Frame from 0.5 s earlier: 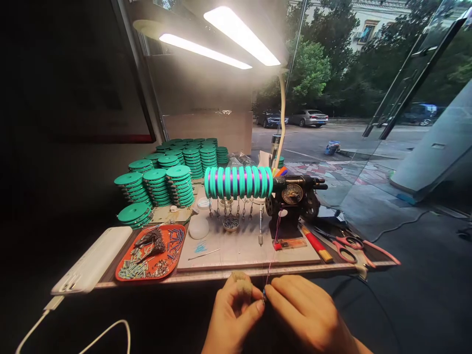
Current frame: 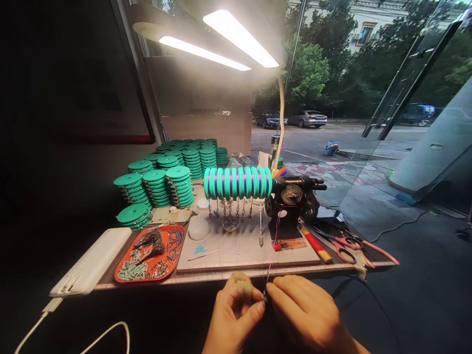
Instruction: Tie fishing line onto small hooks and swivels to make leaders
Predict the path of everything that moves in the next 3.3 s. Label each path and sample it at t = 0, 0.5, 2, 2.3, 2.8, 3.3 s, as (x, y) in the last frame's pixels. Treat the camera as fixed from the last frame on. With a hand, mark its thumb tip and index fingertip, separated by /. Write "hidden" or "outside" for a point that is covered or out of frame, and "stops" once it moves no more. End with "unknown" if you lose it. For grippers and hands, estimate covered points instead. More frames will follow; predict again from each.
small metal swivel: (265, 297) (261, 295) (257, 293) (257, 291) (266, 288) (207, 282)
thin pink fishing line: (272, 256) (270, 256) (268, 258) (268, 256) (271, 253) (216, 277)
left hand: (267, 306)/(264, 305) (263, 299)/(260, 306) (264, 298)/(261, 297) (265, 297)/(261, 296) (271, 288)/(264, 298) (214, 283)/(198, 294)
right hand: (278, 298)/(268, 297) (265, 292)/(265, 302) (266, 301)/(262, 309) (259, 306)/(253, 320) (283, 271)/(278, 279) (224, 277)/(220, 281)

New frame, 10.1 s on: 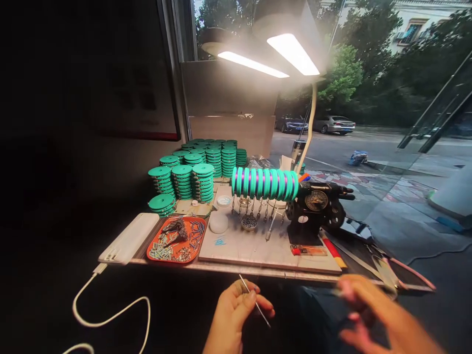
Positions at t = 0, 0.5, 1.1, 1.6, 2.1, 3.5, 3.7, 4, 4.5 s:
pink-handled scissors: (354, 311) (288, 309) (287, 320) (322, 315) (362, 261) stops
thin metal needle tool: (254, 301) (249, 297) (253, 306) (253, 307) (270, 308) (230, 252) stops
left hand: (260, 290)/(257, 292) (262, 298)/(259, 301) (262, 292)/(257, 298) (261, 291)/(257, 297) (271, 320)/(266, 277) (257, 295)/(255, 312) unknown
right hand: (352, 322)/(344, 305) (314, 320)/(303, 313) (291, 352)/(298, 340) (319, 323)/(318, 310) (353, 250)/(348, 244) (266, 257)/(259, 250) unknown

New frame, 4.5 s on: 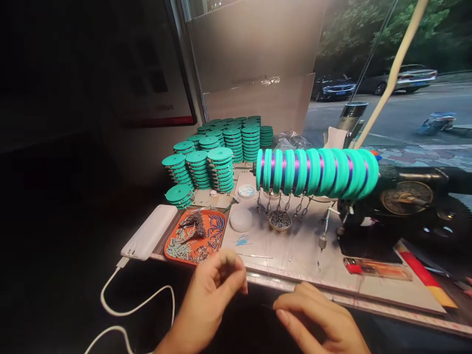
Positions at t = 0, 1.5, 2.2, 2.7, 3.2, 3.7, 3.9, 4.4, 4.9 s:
left hand: (248, 272)/(247, 275) (244, 328)/(249, 335) (241, 329)/(249, 336) (239, 327)/(248, 340) (240, 328)/(249, 344) (239, 327)/(249, 342) (241, 329)/(250, 344) (241, 330)/(248, 347) (240, 327)/(245, 344)
right hand: (280, 311)/(274, 317) (262, 327)/(259, 347) (258, 327)/(256, 347) (257, 327)/(255, 345) (258, 327)/(254, 344) (255, 322)/(256, 344) (255, 321)/(256, 343) (255, 323)/(255, 345) (256, 325)/(258, 347)

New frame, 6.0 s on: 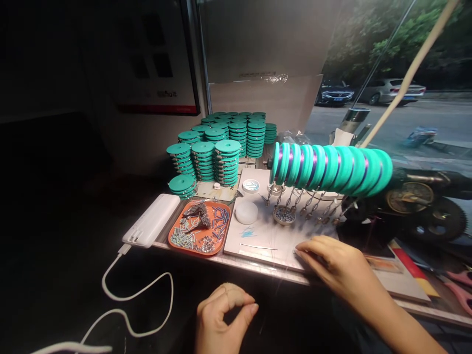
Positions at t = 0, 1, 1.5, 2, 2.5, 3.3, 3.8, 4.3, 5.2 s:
left hand: (252, 301)/(256, 309) (277, 294)/(282, 301) (275, 292)/(279, 301) stops
right hand: (301, 249)/(299, 256) (287, 291)/(288, 301) (282, 291)/(281, 298) (282, 292)/(283, 301) (281, 292)/(281, 301) (296, 282)/(296, 296) (308, 256)/(301, 258) (290, 299)/(280, 303) (285, 295)/(279, 308)

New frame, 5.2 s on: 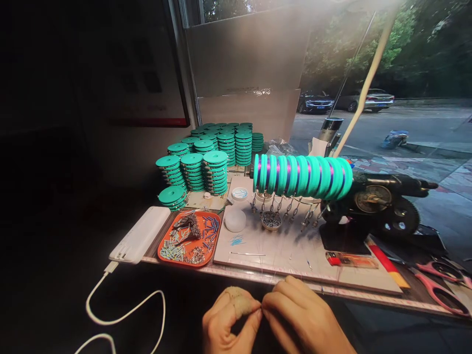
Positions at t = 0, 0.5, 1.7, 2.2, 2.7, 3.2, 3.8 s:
left hand: (257, 311)/(263, 316) (255, 310)/(263, 314) (255, 309)/(263, 315) (253, 306)/(262, 313) (251, 307)/(263, 314) (249, 305)/(260, 315) (252, 302)/(262, 312)
right hand: (271, 302)/(266, 317) (271, 302)/(264, 314) (270, 303)/(266, 317) (272, 301)/(267, 317) (266, 302)/(266, 321) (271, 293)/(266, 310) (274, 293)/(268, 309)

